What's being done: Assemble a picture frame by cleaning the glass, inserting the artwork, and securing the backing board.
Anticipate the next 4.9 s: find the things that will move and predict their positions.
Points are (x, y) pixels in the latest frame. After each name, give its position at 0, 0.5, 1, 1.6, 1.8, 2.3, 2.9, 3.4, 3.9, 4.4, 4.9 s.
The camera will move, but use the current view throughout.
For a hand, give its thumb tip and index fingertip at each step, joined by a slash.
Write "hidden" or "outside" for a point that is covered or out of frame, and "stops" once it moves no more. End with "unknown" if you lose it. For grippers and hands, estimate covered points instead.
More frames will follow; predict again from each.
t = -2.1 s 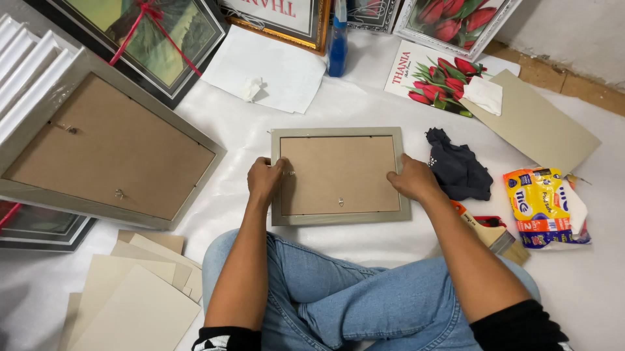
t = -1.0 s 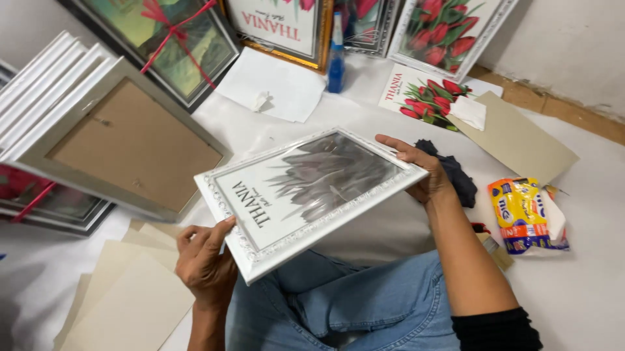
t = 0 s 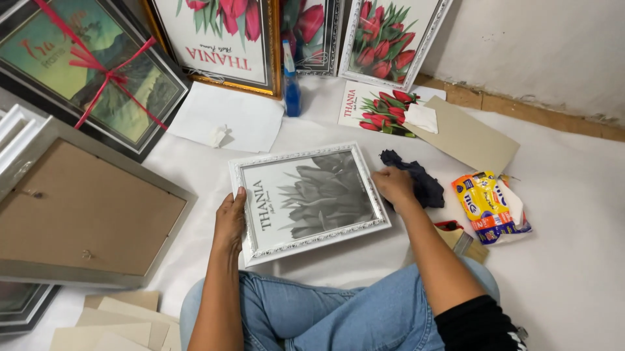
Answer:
white picture frame with grey tulip print: (310, 202) (304, 203) (302, 201) (297, 198) (296, 200) (297, 202) stops
dark cleaning cloth: (418, 181) (373, 161) (300, 174) (345, 165) (354, 219) (332, 210) (294, 165) (336, 222) (331, 209) (294, 157) (274, 160)
right hand: (376, 180)/(376, 179) (375, 169)/(379, 163) (298, 193)/(301, 173) (339, 180)/(347, 170) (345, 227)/(353, 224) (319, 211)/(333, 204) (285, 177)/(293, 157) (316, 245)/(339, 221) (317, 205)/(340, 197) (297, 174)/(298, 153) (269, 172)/(272, 162)

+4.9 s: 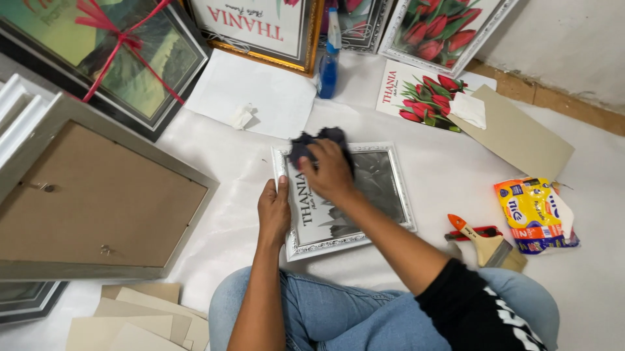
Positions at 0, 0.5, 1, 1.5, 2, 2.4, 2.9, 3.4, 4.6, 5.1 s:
white picture frame with grey tulip print: (344, 200) (345, 203) (347, 192) (344, 197) (343, 193) (337, 206) (167, 234) (125, 229) hidden (46, 216)
dark cleaning cloth: (320, 151) (389, 150) (317, 223) (328, 163) (344, 219) (416, 238) (415, 244) (418, 237) (413, 244) (413, 244)
left hand: (284, 176)/(291, 192) (282, 178)/(291, 194) (266, 176)/(288, 181) (263, 172)/(286, 177) (298, 178)/(293, 186) (288, 195)/(289, 192) (154, 191)/(138, 183) (110, 188)/(86, 184) unknown
right hand: (304, 160)/(307, 148) (382, 162)/(386, 144) (310, 248)/(304, 221) (321, 169)/(315, 144) (347, 244)/(330, 216) (418, 236)/(424, 238) (380, 235)/(374, 218) (382, 234)/(379, 218) (373, 242)/(367, 224) (364, 241)/(356, 230)

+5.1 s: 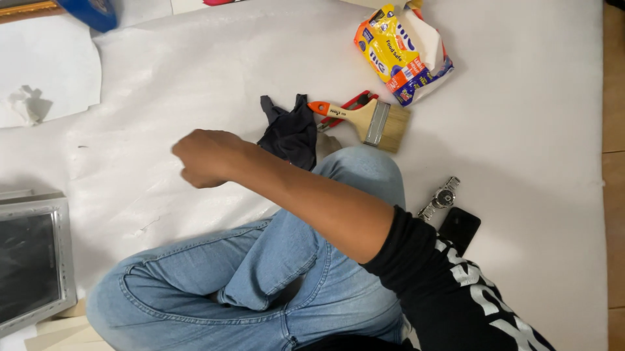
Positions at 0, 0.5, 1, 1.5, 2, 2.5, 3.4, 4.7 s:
white picture frame with red tulip print: outside outside outside outside outside outside (99, 130) (55, 124)
right hand: (192, 172)/(192, 160) (164, 103)/(170, 79) (168, 32)/(167, 41) (159, 80)/(132, 94) (156, 33)/(126, 45) (177, 30)/(175, 31) (191, 65)/(199, 70) (179, 29)/(207, 69)

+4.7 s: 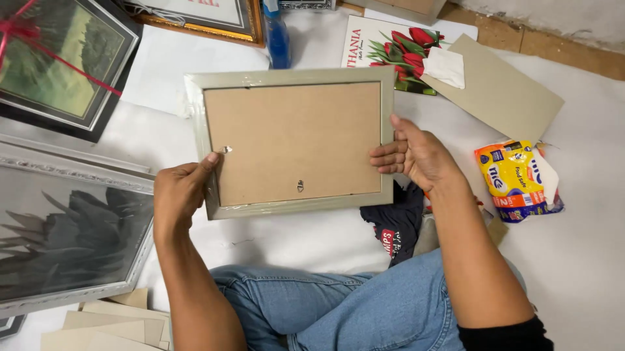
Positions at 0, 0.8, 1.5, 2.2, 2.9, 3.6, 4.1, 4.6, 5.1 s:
white picture frame with red tulip print: (291, 142) (310, 170) (318, 180) (301, 172) (301, 164) (298, 168) (287, 171) (270, 178) (295, 170)
brown backing board: (293, 143) (310, 169) (317, 177) (302, 170) (303, 163) (302, 166) (294, 167) (281, 172) (300, 166)
wooden paintbrush with orange tip: (490, 224) (490, 224) (477, 200) (480, 196) (458, 198) stops
red utility knife: (456, 196) (456, 196) (456, 196) (483, 157) (375, 116) (367, 156) (308, 175) (228, 167) (259, 221)
left hand: (215, 155)/(213, 181) (254, 189)/(238, 210) (268, 181)/(244, 164) (239, 162)/(216, 151) (254, 170)/(229, 145) (248, 159)/(219, 145) (211, 138)/(221, 149) (183, 140)/(218, 152) (244, 160)/(226, 162)
right hand: (398, 113)/(394, 143) (420, 137)/(425, 132) (479, 208)/(489, 201) (477, 156)/(492, 145) (382, 130)/(375, 108) (377, 164)/(372, 146) (316, 189)/(313, 167) (241, 183)/(236, 163) (284, 218)/(274, 217)

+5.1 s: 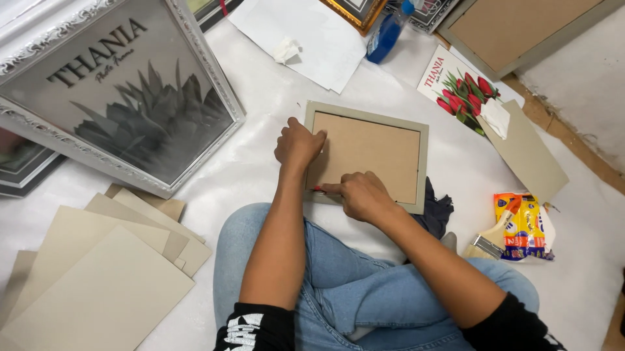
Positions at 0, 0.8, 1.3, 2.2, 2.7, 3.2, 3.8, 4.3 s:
red utility knife: (326, 188) (416, 192) (330, 109) (446, 133) (434, 202) (458, 209) (471, 207) (471, 207)
left hand: (322, 132)/(298, 127) (320, 149)/(299, 138) (317, 148)/(298, 139) (319, 149)/(298, 139) (313, 150)/(299, 138) (308, 149)/(301, 136) (314, 152)/(301, 137) (308, 151)/(299, 137)
right hand: (347, 195)/(331, 191) (442, 197)/(419, 190) (348, 116)/(328, 110) (456, 152)/(441, 135) (439, 216)/(430, 200) (461, 203)/(464, 191) (419, 174)/(426, 181) (395, 203)/(399, 195)

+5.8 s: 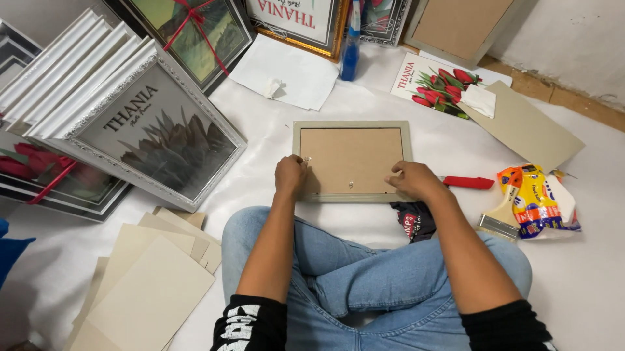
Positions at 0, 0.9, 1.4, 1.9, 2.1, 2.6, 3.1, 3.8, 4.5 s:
white picture frame with red tulip print: (353, 161) (361, 151) stops
brown backing board: (352, 161) (351, 161) (351, 160) (350, 161) (351, 158) (350, 140) (356, 132) (264, 95) (277, 81)
left hand: (304, 165)/(301, 163) (304, 158)/(301, 163) (307, 151)/(299, 153) (305, 150)/(303, 153) (305, 145)/(305, 147) (290, 137)/(291, 138) (299, 132)/(301, 135) (237, 126)/(237, 125) (270, 105)/(234, 105)
right hand: (391, 181)/(395, 173) (400, 176)/(402, 174) (398, 176)/(400, 176) (399, 172)/(402, 169) (400, 171)/(402, 167) (407, 135)/(403, 139) (414, 133)/(411, 130) (396, 133)/(395, 140) (399, 147)/(402, 149)

